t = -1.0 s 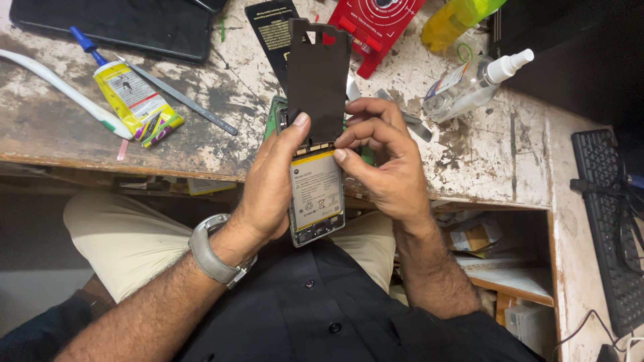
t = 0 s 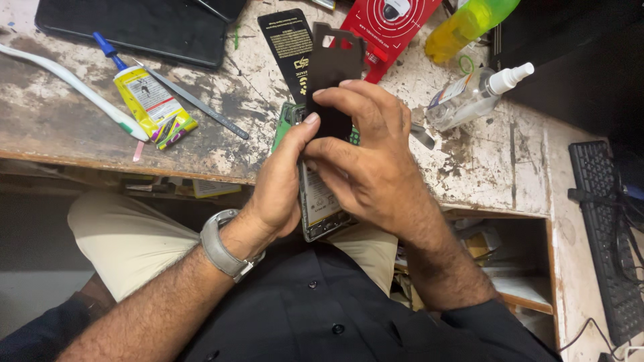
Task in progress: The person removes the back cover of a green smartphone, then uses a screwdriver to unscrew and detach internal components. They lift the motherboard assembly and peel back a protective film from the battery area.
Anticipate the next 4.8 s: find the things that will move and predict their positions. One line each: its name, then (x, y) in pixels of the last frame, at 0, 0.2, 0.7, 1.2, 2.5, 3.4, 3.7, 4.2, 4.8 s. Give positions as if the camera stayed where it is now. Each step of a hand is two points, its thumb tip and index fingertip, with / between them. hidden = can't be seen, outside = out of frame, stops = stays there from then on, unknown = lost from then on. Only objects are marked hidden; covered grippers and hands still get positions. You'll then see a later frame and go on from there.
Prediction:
left hand: (306, 120)/(327, 132) (308, 120)/(337, 131) (306, 117)/(336, 126) (302, 115)/(330, 120) (302, 126)/(331, 126) (296, 123)/(333, 139) (302, 127)/(338, 144) (308, 117)/(340, 141) (297, 106)/(336, 118)
right hand: (312, 167)/(312, 152) (313, 163)/(311, 149) (318, 166)/(321, 155) (321, 162)/(324, 150) (326, 172)/(323, 153) (320, 180)/(317, 168) (320, 181)/(319, 172) (327, 150)/(340, 144) (326, 147)/(336, 139)

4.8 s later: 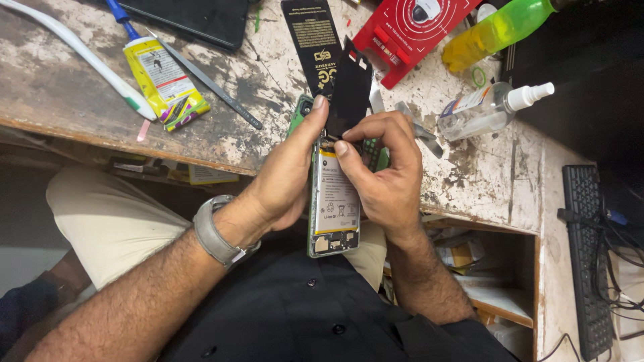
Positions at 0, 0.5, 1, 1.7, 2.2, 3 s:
opened green smartphone with attached black film: (333, 182) (335, 185) (334, 189) (281, 175) (284, 165) (291, 167)
left hand: (316, 100)/(352, 117) (325, 114)/(356, 125) (333, 119)/(348, 112) (289, 145)/(314, 125) (251, 86)/(321, 145) (268, 90)/(328, 143)
right hand: (340, 146)/(352, 139) (345, 152)/(353, 142) (347, 154)/(358, 145) (324, 105)/(335, 80) (301, 135)/(302, 113) (313, 144)/(315, 136)

